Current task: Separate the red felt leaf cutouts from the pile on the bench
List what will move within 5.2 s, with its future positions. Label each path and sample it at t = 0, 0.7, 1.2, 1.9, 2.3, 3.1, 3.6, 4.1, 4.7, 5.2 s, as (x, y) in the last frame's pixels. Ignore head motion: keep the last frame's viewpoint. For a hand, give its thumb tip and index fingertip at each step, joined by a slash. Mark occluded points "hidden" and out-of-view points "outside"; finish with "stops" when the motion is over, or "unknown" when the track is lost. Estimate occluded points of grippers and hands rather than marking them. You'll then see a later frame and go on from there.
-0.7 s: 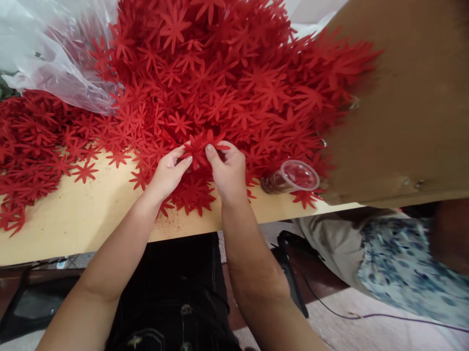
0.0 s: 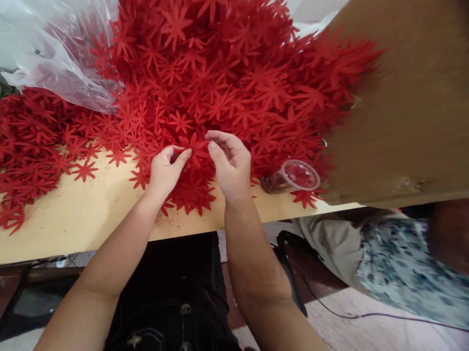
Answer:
red felt leaf cutout: (196, 149) (214, 150) (204, 144) (193, 148) (191, 154) (191, 152) (201, 153) (209, 141) (219, 140) (202, 151)
left hand: (192, 150)/(187, 155) (181, 146)/(181, 148) (197, 150)/(195, 142) (186, 147)/(183, 152) (192, 146)/(181, 163) (194, 147)/(181, 165) (192, 152)/(188, 157) (193, 151)/(180, 158) (183, 145)/(174, 140) (193, 152)/(192, 149)
right hand: (208, 144)/(206, 135) (220, 138)/(220, 144) (207, 142)/(203, 152) (203, 147)/(199, 139) (191, 152)/(193, 151) (194, 148)/(195, 152) (219, 137)/(214, 150) (215, 143)/(211, 144) (216, 143)/(219, 148) (208, 151)/(205, 159)

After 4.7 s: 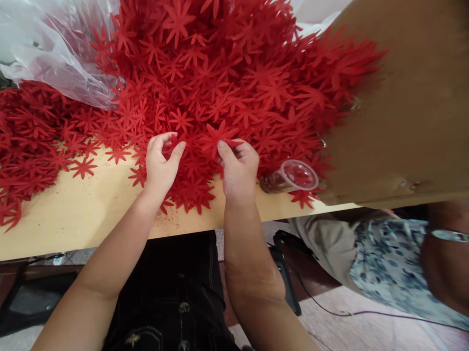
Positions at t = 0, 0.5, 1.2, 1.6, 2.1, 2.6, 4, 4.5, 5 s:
red felt leaf cutout: (220, 138) (203, 149) (190, 149) (197, 147) (198, 147) (199, 148) hidden hidden hidden
left hand: (184, 142)/(175, 138) (194, 150)/(193, 147) (187, 147)/(186, 144) (193, 153)/(192, 146) (185, 148)/(184, 149) (194, 150)/(186, 157) (103, 138)/(95, 126) (109, 140)/(108, 139) (95, 134)/(93, 121)
right hand: (217, 141)/(220, 146) (209, 149)/(206, 157) (191, 156)/(191, 154) (199, 147)/(201, 150) (210, 137)/(210, 147) (198, 145)/(201, 149) (179, 184)/(179, 167) (194, 176)/(193, 160) (215, 168)/(204, 160)

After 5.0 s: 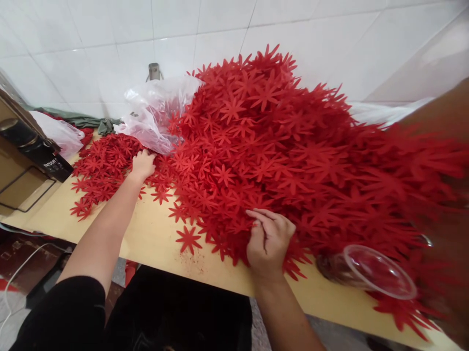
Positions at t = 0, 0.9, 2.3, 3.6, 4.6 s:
small stack of red felt leaf cutouts: hidden hidden (307, 265) (288, 241) (242, 219)
left hand: (155, 166)/(157, 156) (147, 155)/(143, 146) (250, 234)/(253, 234) (278, 217)/(300, 237) (231, 198)/(260, 204)
right hand: (256, 224)/(245, 212) (257, 224)/(251, 217) (301, 259)/(299, 243) (301, 249)/(287, 227) (350, 262)/(350, 263)

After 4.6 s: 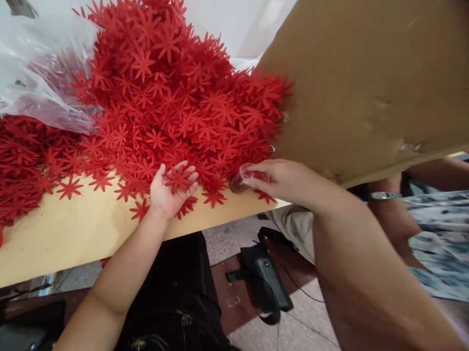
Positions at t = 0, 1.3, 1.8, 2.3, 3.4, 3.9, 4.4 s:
small stack of red felt leaf cutouts: (178, 179) (175, 181) (174, 181) (169, 185) (173, 188) (154, 186) (163, 181)
left hand: (165, 165)/(186, 161) (158, 168)/(180, 163) (158, 167)/(183, 160) (159, 168)/(182, 160) (163, 169)/(183, 154) (128, 167)/(164, 173) (158, 167)/(166, 167)
right hand: (243, 180)/(244, 181) (235, 190)/(247, 194) (239, 182)/(244, 183) (169, 205)/(164, 181) (178, 159)/(169, 145) (183, 155)/(169, 137) (172, 149)/(155, 152)

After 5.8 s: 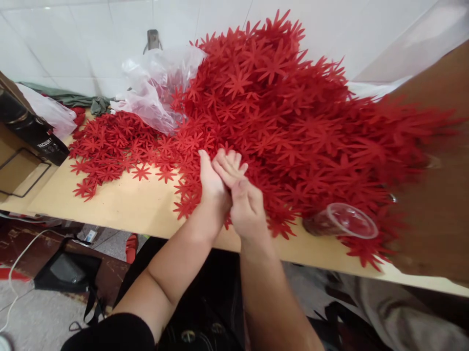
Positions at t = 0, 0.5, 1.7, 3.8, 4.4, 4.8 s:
small stack of red felt leaf cutouts: (229, 190) (247, 192) (254, 190) (220, 182) (236, 177) (241, 178)
left hand: (208, 155)/(230, 144) (227, 155)/(240, 137) (247, 168)/(271, 158) (216, 161)/(223, 143) (223, 159)/(249, 142) (231, 159)/(242, 140)
right hand: (243, 177)/(214, 161) (282, 175)/(241, 145) (282, 139)/(260, 130) (221, 170)/(214, 140) (247, 149)/(236, 127) (263, 163)/(243, 130)

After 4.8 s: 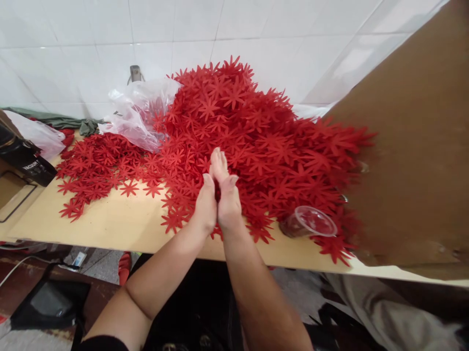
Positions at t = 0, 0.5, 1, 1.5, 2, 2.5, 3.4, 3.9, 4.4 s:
small stack of red felt leaf cutouts: (217, 192) (221, 184) (227, 193) (223, 196) (211, 199) (217, 189) (204, 168) (191, 165) (187, 167)
left hand: (207, 176)/(215, 159) (212, 175)/(232, 158) (218, 176)/(227, 159) (213, 170)/(219, 157) (191, 164)/(199, 152) (194, 162)/(199, 152) (196, 151)/(204, 153) (193, 157)/(192, 152) (183, 155)/(183, 158)
right hand: (231, 179)/(213, 151) (237, 178)/(237, 144) (241, 173)/(217, 154) (226, 182)/(212, 161) (216, 188)/(203, 164) (224, 182)/(210, 164) (213, 154)/(202, 159) (195, 156)/(190, 162) (188, 166)/(191, 166)

